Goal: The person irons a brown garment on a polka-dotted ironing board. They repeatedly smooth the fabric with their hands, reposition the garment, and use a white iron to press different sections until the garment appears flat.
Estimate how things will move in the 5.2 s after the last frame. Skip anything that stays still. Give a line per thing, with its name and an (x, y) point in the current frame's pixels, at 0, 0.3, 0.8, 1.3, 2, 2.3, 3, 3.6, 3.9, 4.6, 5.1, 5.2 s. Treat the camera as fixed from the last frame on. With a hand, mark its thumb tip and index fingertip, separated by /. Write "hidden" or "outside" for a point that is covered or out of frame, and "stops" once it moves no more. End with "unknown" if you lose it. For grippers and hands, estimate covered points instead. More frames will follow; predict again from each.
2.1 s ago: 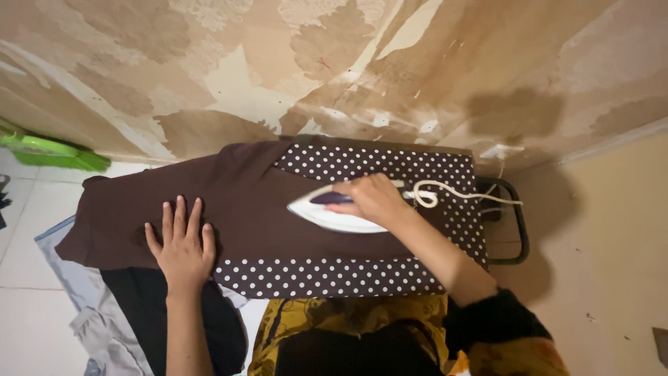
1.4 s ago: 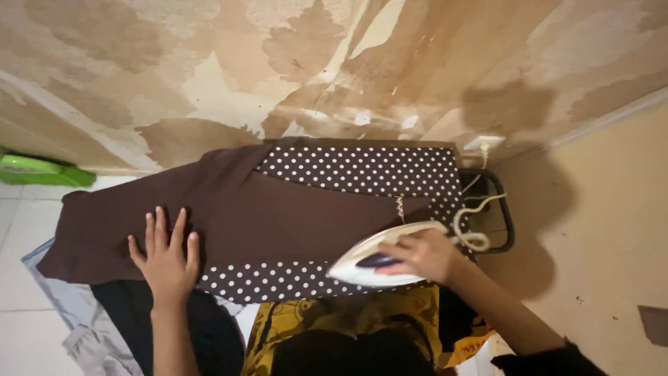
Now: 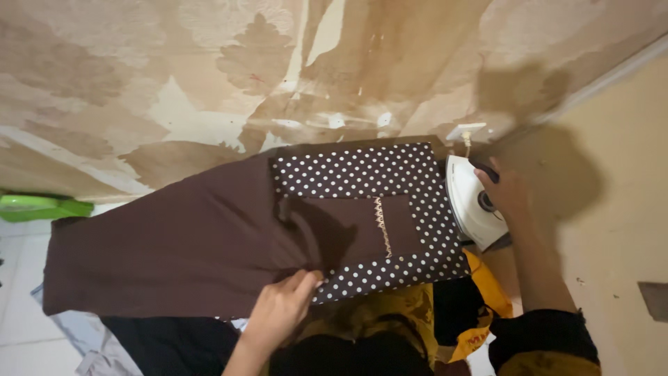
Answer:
brown long-sleeved garment: (209, 240) (201, 244) (187, 237) (192, 225) (145, 241) (161, 225) (227, 187) (282, 209) (302, 189) (216, 186) (167, 247) (196, 260)
left hand: (313, 286)/(311, 281) (322, 280)/(317, 278) (203, 287)/(191, 256) (188, 242)/(189, 234) (280, 211)/(285, 197) (220, 217)/(219, 186) (133, 218)/(146, 215) (337, 286)/(340, 280) (234, 165)/(254, 201) outside (67, 340)/(26, 267) (169, 275)/(139, 178)
right hand: (477, 171)/(492, 159) (451, 188)/(471, 171) (383, 237)/(378, 229) (438, 182)/(429, 188) (287, 214)/(275, 195) (336, 167)/(320, 160) (376, 118)/(381, 102) (334, 201)/(329, 200) (357, 204)/(350, 188) (336, 147)/(330, 137) (233, 188)/(222, 172) (232, 222)/(230, 194)

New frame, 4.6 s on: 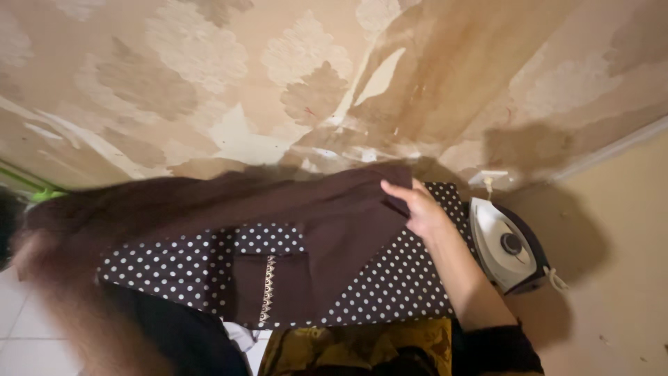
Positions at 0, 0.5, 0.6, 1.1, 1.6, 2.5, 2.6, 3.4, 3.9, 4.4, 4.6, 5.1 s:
white and purple iron: (506, 247) (506, 247) (506, 247) (506, 247) (506, 247) (506, 247) (506, 247) (506, 247) (494, 238) (355, 258) (310, 249) (264, 234)
brown long-sleeved garment: (277, 207) (245, 252) (262, 268) (194, 262) (186, 311) (247, 257) (246, 256) (237, 260) (235, 263) (217, 264) (210, 262) (207, 267)
left hand: (54, 214)/(58, 187) (160, 322)/(130, 256) (248, 275)/(236, 191) (181, 201)/(201, 194) unknown
right hand: (382, 183)/(375, 174) (306, 207)/(293, 194) (299, 237)/(295, 213) (307, 229)/(305, 218) (401, 220)/(396, 211) (449, 223)/(454, 221) (449, 217)/(453, 214) (456, 227)/(484, 209) (497, 215)/(505, 207) (358, 250)/(352, 235) (314, 245)/(307, 229) (272, 220)/(270, 197)

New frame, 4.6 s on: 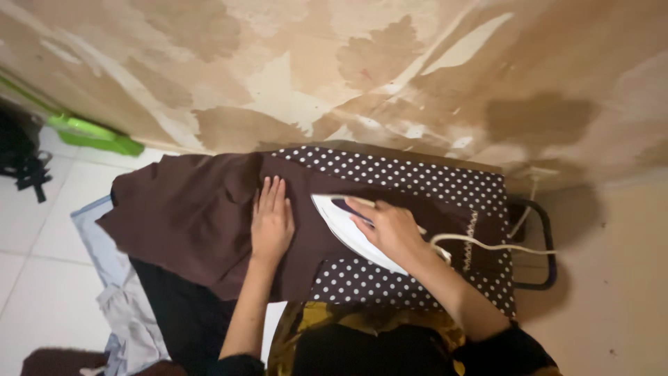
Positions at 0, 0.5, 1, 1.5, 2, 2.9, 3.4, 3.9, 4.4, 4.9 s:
white and purple iron: (364, 231) (315, 203) (311, 220) (300, 222) (296, 200) (348, 216) (362, 240) (410, 247) (389, 243) (439, 223)
brown long-sleeved garment: (235, 217) (231, 221) (227, 220) (223, 222) (221, 224) (225, 223) (226, 223) (225, 222) (229, 218) (230, 217)
left hand: (285, 201)/(279, 180) (265, 204)/(265, 180) (257, 204)/(261, 180) (252, 204)/(260, 181) (249, 204)/(256, 184) (252, 206)/(258, 185) stops
right hand: (351, 219)/(346, 201) (308, 184)/(309, 158) (309, 197)/(309, 175) (297, 197)/(296, 176) (290, 175)/(292, 154) (344, 197)/(340, 177) (355, 228)/(343, 209) (408, 259)/(393, 241) (383, 253)/(368, 233) (432, 226)/(423, 207)

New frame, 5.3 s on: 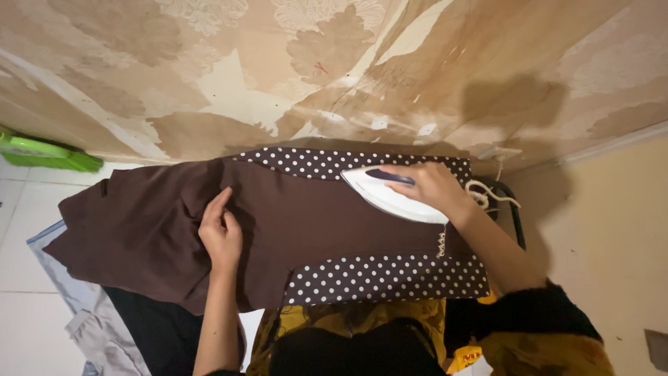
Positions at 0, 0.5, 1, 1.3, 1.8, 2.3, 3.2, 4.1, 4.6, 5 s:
white and purple iron: (395, 192) (383, 233) (354, 179) (363, 235) (329, 197) (357, 238) (479, 232) (437, 218) (438, 221) (412, 234)
brown long-sleeved garment: (196, 228) (196, 228) (197, 230) (198, 228) (199, 228) (200, 229) (213, 235) (218, 228) stops
left hand: (224, 211)/(227, 189) (225, 211)/(228, 190) (227, 211)/(231, 190) (227, 211)/(231, 190) (227, 211)/(231, 190) (239, 195)/(235, 177) (204, 177)/(176, 162) (329, 234)/(320, 216) stops
right hand: (390, 188)/(382, 169) (382, 238)/(369, 220) (344, 173)/(337, 154) (358, 240)/(340, 226) (318, 192)/(311, 174) (348, 242)/(332, 230) (483, 213)/(488, 188) (439, 195)/(443, 176) (439, 198)/(444, 178) (409, 215)/(409, 192)

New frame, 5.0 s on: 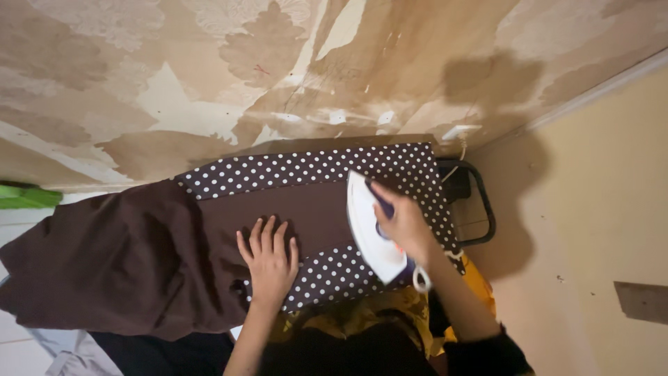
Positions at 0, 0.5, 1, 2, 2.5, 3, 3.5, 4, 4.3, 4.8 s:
white and purple iron: (378, 228) (318, 205) (318, 264) (356, 282) (405, 226) (467, 242) (513, 224) (487, 226) (490, 255) (490, 255)
brown long-sleeved garment: (177, 253) (179, 251) (180, 253) (181, 253) (177, 252) (177, 256) (180, 259) (178, 252) (189, 262) (185, 261)
left hand: (292, 240)/(283, 224) (289, 241)/(283, 227) (281, 243)/(276, 226) (271, 245)/(267, 227) (274, 242)/(269, 228) (279, 243)/(275, 229) (288, 223)/(284, 207) (309, 190)/(307, 181) (413, 235)/(415, 237) (276, 199)/(283, 188)
right hand: (372, 209)/(371, 185) (339, 170)/(338, 150) (331, 248)/(319, 222) (366, 268)/(349, 247) (403, 188)/(401, 166) (441, 208)/(441, 187) (491, 190)/(490, 174) (476, 186)/(489, 166) (424, 177)/(431, 176) (317, 192)/(320, 196)

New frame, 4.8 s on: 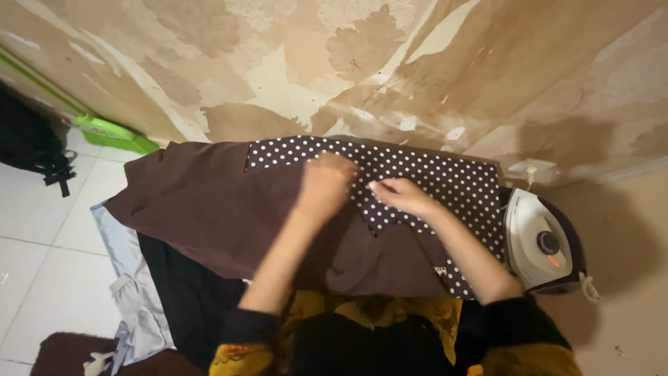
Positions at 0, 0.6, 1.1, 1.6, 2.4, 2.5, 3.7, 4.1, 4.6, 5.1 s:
brown long-sleeved garment: (250, 217) (278, 222) (329, 174) (441, 197) (460, 154) (480, 170) (364, 143) (305, 205) (306, 212) (305, 203)
left hand: (344, 181)/(352, 173) (205, 145)/(195, 143) (346, 75)/(351, 61) (368, 197)/(379, 181) (309, 117)/(310, 112) (316, 152)/(307, 138) (105, 107)/(107, 110) (143, 237)/(147, 250) (114, 180)/(137, 188) (68, 199)/(72, 205)
right hand: (375, 190)/(375, 196) (347, 199)/(354, 186) (487, 182)/(489, 176) (551, 173)/(539, 176) (628, 147)/(614, 141) outside/(656, 125) (599, 157)/(580, 156) (502, 216)/(492, 223) (478, 242)/(478, 240) (485, 259)/(490, 266)

